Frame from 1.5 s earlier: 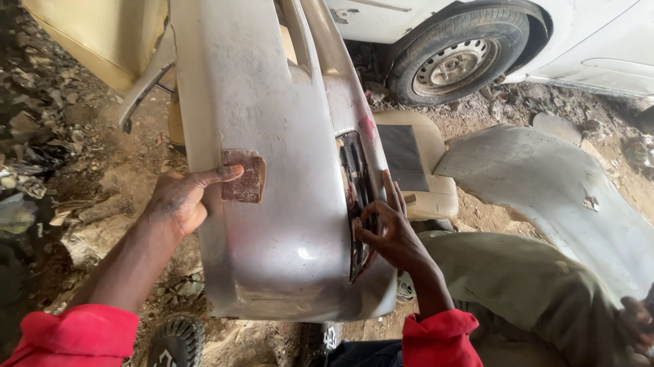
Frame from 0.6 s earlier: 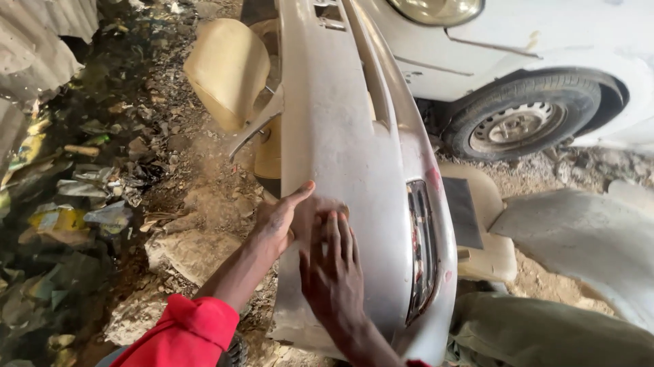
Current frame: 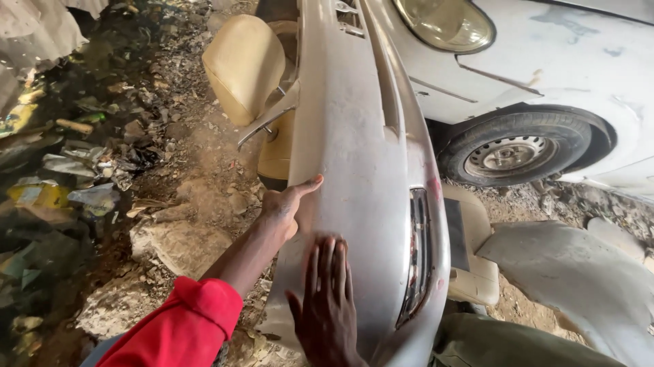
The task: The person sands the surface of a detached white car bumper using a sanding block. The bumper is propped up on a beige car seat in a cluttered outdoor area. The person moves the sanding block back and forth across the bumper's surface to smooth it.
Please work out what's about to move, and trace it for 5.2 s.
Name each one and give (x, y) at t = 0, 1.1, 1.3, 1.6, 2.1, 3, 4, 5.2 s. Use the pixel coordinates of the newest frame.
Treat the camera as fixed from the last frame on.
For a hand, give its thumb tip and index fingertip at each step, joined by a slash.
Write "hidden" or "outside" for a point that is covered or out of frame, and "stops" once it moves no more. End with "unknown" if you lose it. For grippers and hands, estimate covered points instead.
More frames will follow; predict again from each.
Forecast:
reddish-brown sanding block: (328, 250) (339, 243) (350, 196) (336, 243) (336, 240) (343, 194) (372, 196) (375, 205)
silver-white car bumper: (360, 155) (364, 152) (365, 149) (365, 146) (366, 147) (370, 144) stops
left hand: (324, 177)/(302, 193) (328, 174)/(304, 191) (330, 174)/(307, 193) (327, 175)/(304, 183) (328, 176)/(306, 191) (311, 145)/(292, 180) (329, 174)/(305, 196) (335, 178)/(298, 194)
right hand: (287, 289)/(318, 242) (297, 278)/(329, 235) (312, 228)/(338, 192) (295, 279)/(325, 235) (294, 268)/(328, 227) (314, 223)/(328, 192) (329, 218)/(364, 190) (324, 230)/(364, 201)

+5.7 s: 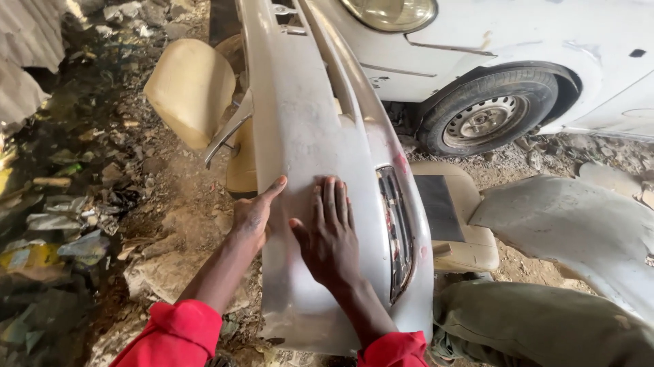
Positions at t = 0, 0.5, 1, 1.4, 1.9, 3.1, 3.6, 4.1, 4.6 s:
reddish-brown sanding block: (329, 193) (335, 196) (413, 194) (435, 219) (454, 204) (432, 178) (425, 188) (443, 214) (374, 284)
silver-white car bumper: (320, 139) (319, 139) (321, 141) (330, 145) (336, 132) (315, 112) (307, 118) (307, 99) (312, 128)
left hand: (293, 179)/(265, 202) (291, 177)/(268, 200) (291, 180)/(273, 202) (290, 180)/(271, 212) (297, 167)/(279, 190) (281, 150)/(269, 169) (276, 158)/(247, 180) (295, 218)/(238, 195) (345, 307)/(337, 246)
right hand: (289, 223)/(317, 189) (311, 228)/(329, 199) (431, 208)/(419, 207) (447, 232)/(432, 240) (463, 219)/(453, 225) (448, 187)/(441, 194) (443, 194)/(431, 205) (466, 222)/(451, 229) (384, 295)/(392, 277)

